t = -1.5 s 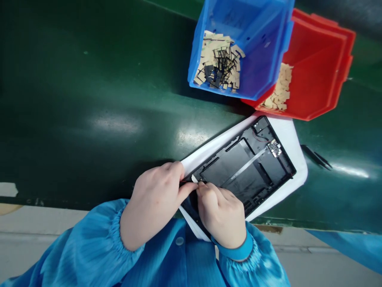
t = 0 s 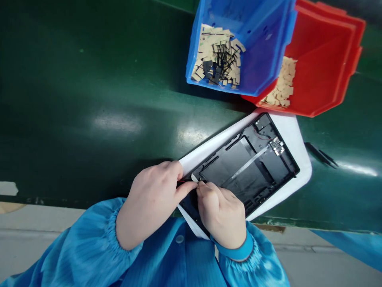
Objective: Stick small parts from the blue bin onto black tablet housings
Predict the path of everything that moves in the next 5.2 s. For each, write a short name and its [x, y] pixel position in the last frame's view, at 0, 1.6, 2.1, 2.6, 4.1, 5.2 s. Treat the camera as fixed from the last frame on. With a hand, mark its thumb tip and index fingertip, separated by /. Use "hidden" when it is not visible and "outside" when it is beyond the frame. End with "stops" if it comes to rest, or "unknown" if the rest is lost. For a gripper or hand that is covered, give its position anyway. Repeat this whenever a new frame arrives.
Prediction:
black tablet housing on white foam sheet: [241, 174] [230, 198] [239, 192] [237, 187] [203, 183] [267, 173]
black tweezers: [322, 155] [314, 152] [344, 149] [299, 157] [313, 156] outside
white pry tool: [195, 179] outside stops
left hand: [190, 179]/[176, 184] [169, 215]/[165, 212] [166, 193]/[162, 176] [163, 180]/[164, 182] [157, 141]/[164, 132] [171, 139]/[171, 146]
right hand: [200, 187]/[196, 184] [336, 163]/[334, 158] [327, 154]/[316, 150] [298, 158]/[298, 159] [310, 159]/[298, 152] [355, 167]/[326, 162]

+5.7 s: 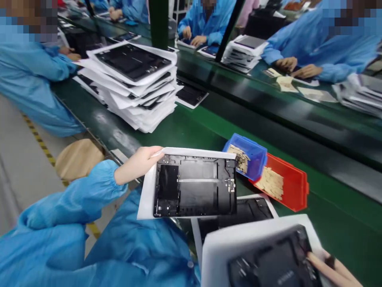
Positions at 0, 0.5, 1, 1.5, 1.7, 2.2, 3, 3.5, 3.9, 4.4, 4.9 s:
black tablet housing on white foam sheet: [279, 272] outside stops
black tablet housing on white foam sheet: [195, 186] [223, 229] [250, 249] [252, 239] [254, 237] [258, 234] [256, 237] stops
black tweezers: [355, 279] [346, 260] [339, 263] stops
white pry tool: outside outside outside [232, 234] [229, 235] [222, 227] stops
left hand: [166, 152]/[166, 157] [180, 190]/[175, 181] [205, 227]/[206, 211] [202, 226]/[212, 221] [205, 224]/[215, 220] [211, 223]/[219, 222] [214, 247]/[224, 228] [212, 247]/[224, 228] [212, 246]/[224, 228] [212, 244]/[223, 227] [215, 228]/[227, 210]

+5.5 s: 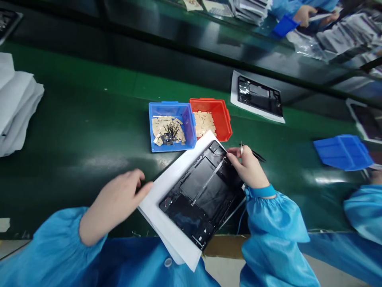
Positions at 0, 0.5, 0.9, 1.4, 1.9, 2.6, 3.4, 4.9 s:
black tablet housing on white foam sheet: [203, 194] [203, 201] [206, 195] [207, 191] [207, 190] [208, 190] [209, 192] [203, 204]
white pry tool: [241, 149] [251, 166] [184, 198] [181, 193] [179, 192] [180, 192] [179, 192] hidden
left hand: [150, 180]/[143, 179] [152, 192]/[153, 184] [176, 221]/[179, 200] [180, 221]/[180, 195] [179, 221]/[180, 195] [181, 226]/[180, 196] [185, 237]/[179, 197] [161, 179]/[161, 184]
right hand: [229, 151]/[240, 155] [242, 171]/[248, 177] [185, 201]/[184, 199] [185, 199]/[183, 197] [185, 200]/[182, 195] [184, 197]/[183, 194] [183, 194]/[184, 195] [251, 174]/[256, 181]

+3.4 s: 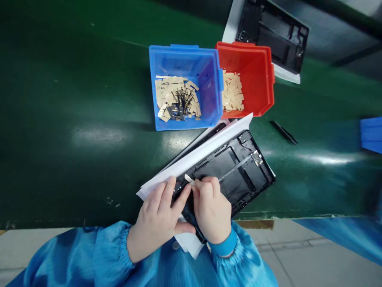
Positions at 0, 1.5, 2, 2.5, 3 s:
black tablet housing on white foam sheet: [224, 179] [217, 193] [216, 191] [242, 212] hidden
white pry tool: [190, 179] hidden [271, 151] [316, 176] outside
left hand: [195, 228]/[189, 186] [168, 166]/[168, 170] [174, 166]/[168, 174] [207, 230]/[203, 210] unknown
right hand: [195, 184]/[195, 183] [288, 162]/[292, 171] [277, 152]/[293, 156] [330, 181]/[341, 176] unknown

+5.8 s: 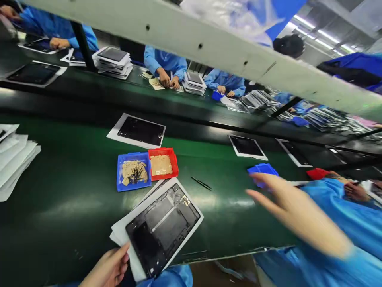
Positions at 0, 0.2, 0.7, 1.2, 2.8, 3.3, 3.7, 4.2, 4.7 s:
black tablet housing on white foam sheet: [163, 228] [161, 229] [136, 228] [130, 227] [138, 225] [140, 231] [141, 234] [144, 235] [145, 239]
black tweezers: [202, 183] [195, 179] [172, 216] [124, 225] hidden hidden [117, 228] [111, 241] [192, 200]
left hand: [133, 239]/[126, 257] [129, 240]/[122, 254] [99, 220]/[100, 213] [106, 203]/[108, 202] [102, 203]/[107, 206] stops

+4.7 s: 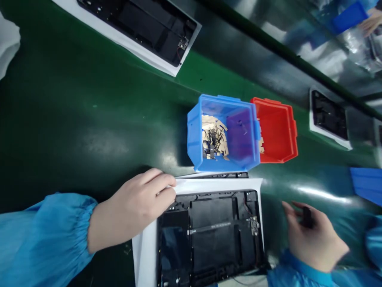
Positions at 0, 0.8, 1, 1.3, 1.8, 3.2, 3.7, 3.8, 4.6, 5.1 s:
black tablet housing on white foam sheet: [210, 238] [204, 230] [200, 224] [199, 219] [196, 213] stops
black tweezers: [307, 216] [338, 221] [301, 184] [233, 117] [222, 108] outside [344, 138] [329, 138] [355, 141] [323, 136]
small adhesive part: hidden hidden hidden hidden [198, 125] [343, 169] [316, 151] [317, 151] [315, 146] [307, 139]
left hand: [165, 195]/[169, 197] [163, 194]/[165, 197] [168, 202]/[169, 203] [188, 208]/[191, 198] [204, 138]/[213, 139] [340, 172]/[335, 170] [311, 157]/[309, 154] [313, 157]/[314, 150] [311, 147]/[306, 146] [303, 137]/[298, 139]
right hand: [281, 201]/[291, 200] [308, 202]/[313, 202] unknown

